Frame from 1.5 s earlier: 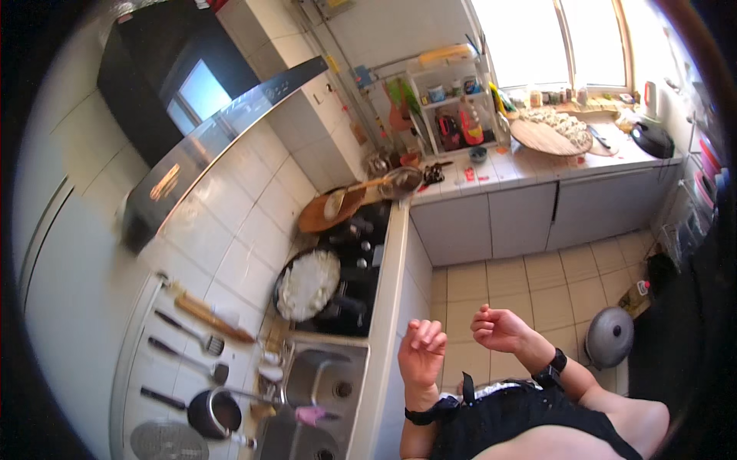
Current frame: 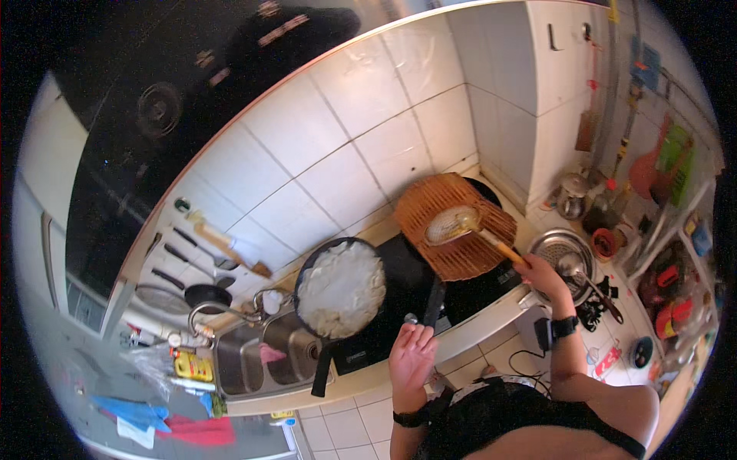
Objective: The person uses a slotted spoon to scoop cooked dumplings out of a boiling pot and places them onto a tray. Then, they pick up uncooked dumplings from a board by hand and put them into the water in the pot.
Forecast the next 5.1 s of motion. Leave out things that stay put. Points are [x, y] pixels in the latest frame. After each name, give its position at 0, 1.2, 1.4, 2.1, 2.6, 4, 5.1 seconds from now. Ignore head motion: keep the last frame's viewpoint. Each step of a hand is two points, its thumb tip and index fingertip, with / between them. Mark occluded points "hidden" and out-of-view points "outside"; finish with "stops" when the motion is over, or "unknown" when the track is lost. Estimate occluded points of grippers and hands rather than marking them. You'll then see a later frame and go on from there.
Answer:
slotted spoon with wooden handle: [474, 229] [342, 265] [314, 266] [293, 273] [254, 289] [262, 302] [286, 292]
left hand: [406, 331]/[409, 329] [376, 340]/[362, 326] [357, 344]/[345, 330] [330, 350]/[316, 335] [282, 354]/[271, 341] [294, 353]/[282, 342] [307, 334]/[296, 323]
right hand: [516, 267]/[518, 270] [400, 344]/[391, 352] [397, 381]/[389, 392] [391, 397]/[378, 398] [400, 372]/[382, 379] [418, 363]/[406, 365] [428, 358]/[416, 359]

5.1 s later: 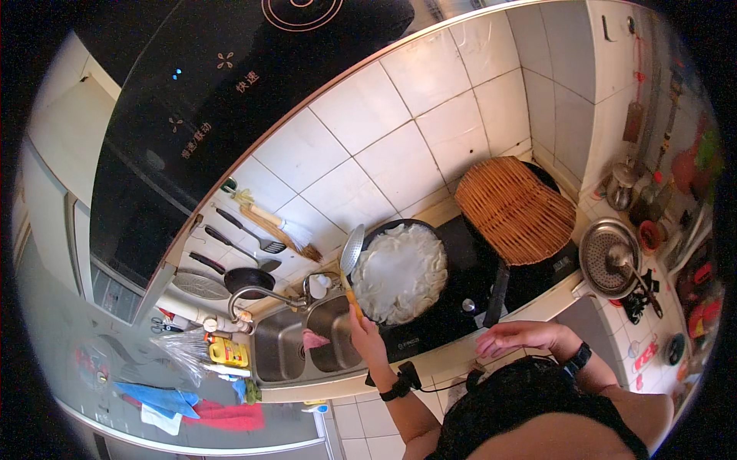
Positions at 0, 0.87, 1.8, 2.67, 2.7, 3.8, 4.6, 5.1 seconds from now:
slotted spoon with wooden handle: [347, 274] [353, 275] [369, 260] [372, 278] [370, 278] [358, 298] [366, 287] [397, 311]
left hand: [364, 318]/[352, 306] [367, 320]/[356, 309] [377, 310]/[368, 295] [380, 336]/[373, 318] [379, 336]/[371, 318] [382, 338]/[368, 330] [380, 357]/[367, 339] [392, 387]/[387, 368]

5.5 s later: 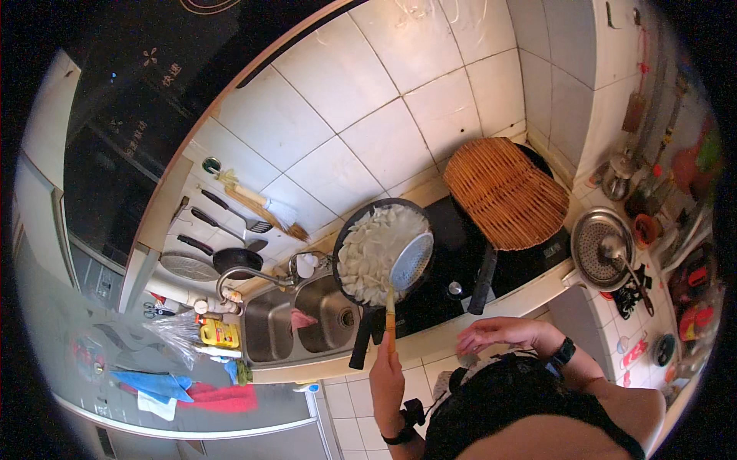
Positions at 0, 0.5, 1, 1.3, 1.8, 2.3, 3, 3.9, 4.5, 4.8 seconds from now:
slotted spoon with wooden handle: [394, 290] [395, 268] [364, 253] [346, 284] [358, 302] [370, 300] [384, 279] [370, 301] [325, 276] [300, 273]
left hand: [393, 354]/[385, 336] [403, 321]/[392, 305] [376, 319]/[363, 302] [347, 364]/[335, 348] [343, 381]/[336, 365] [352, 367]/[346, 351] [368, 344]/[363, 329] [348, 370]/[344, 353] [336, 359]/[324, 343] [339, 360]/[323, 344]

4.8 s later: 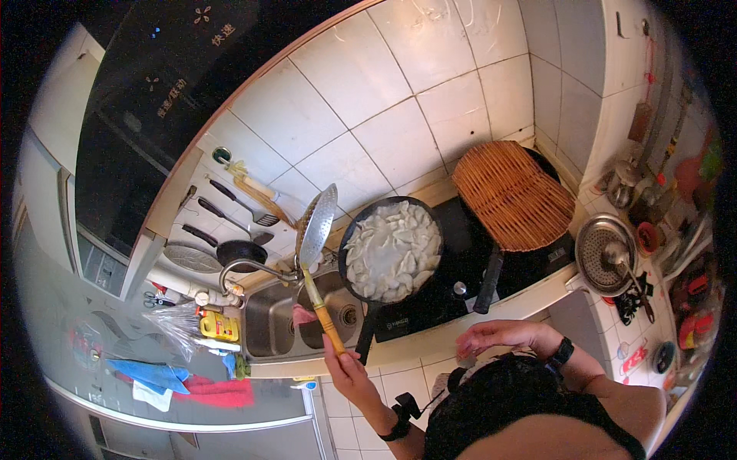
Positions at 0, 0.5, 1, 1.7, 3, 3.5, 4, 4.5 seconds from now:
slotted spoon with wooden handle: [307, 266] [320, 269] [325, 253] [322, 256] [338, 247] [326, 247] [330, 250] [337, 248]
left hand: [343, 355]/[327, 338] [352, 332]/[336, 321] [356, 319]/[338, 307] [351, 322]/[333, 308] [357, 299]/[341, 284] [352, 302]/[334, 288] [353, 305]/[336, 290] [355, 298]/[339, 283]
right hand: [473, 342]/[460, 344] [474, 337]/[474, 350] [480, 327]/[483, 344] [475, 334]/[465, 338] stops

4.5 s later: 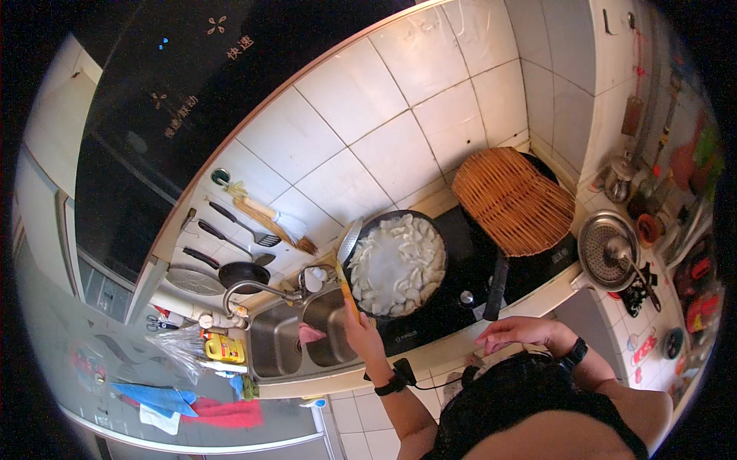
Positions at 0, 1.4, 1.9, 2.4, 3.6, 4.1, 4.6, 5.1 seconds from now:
slotted spoon with wooden handle: [342, 264] [345, 273] [356, 284] [370, 283] [343, 270] [345, 276] [349, 277] [359, 275]
left hand: [363, 314]/[346, 300] [364, 320]/[349, 307] [372, 330]/[358, 318] [381, 339]/[368, 324] [361, 315]/[346, 303] [363, 322]/[347, 308] [365, 318]/[352, 306] [367, 314]/[364, 301]

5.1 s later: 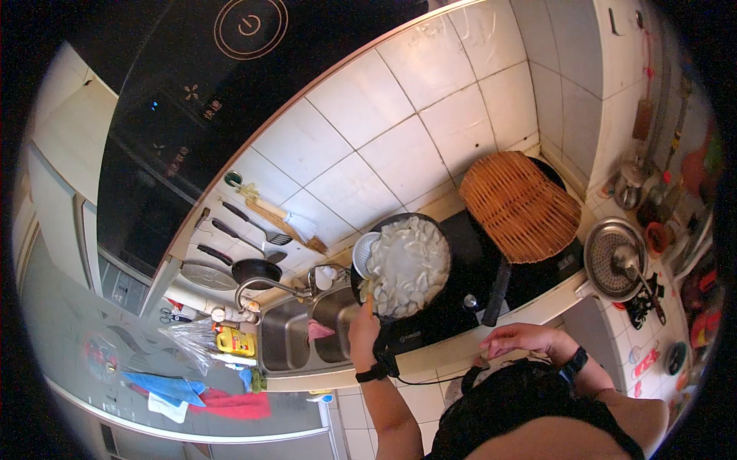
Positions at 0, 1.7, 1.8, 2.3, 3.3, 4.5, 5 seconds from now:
slotted spoon with wooden handle: [365, 276] [402, 292] [402, 292] [401, 293] [388, 291] [377, 283] [413, 284]
scoop of cooked dumplings: hidden [407, 257] [407, 256] [406, 256] [390, 259] [385, 244] [425, 247]
left hand: [372, 314]/[369, 301] [394, 311]/[396, 303] [395, 312]/[396, 304] [395, 319]/[395, 306] [373, 331]/[374, 316] [348, 334]/[348, 311] [390, 339]/[386, 315]

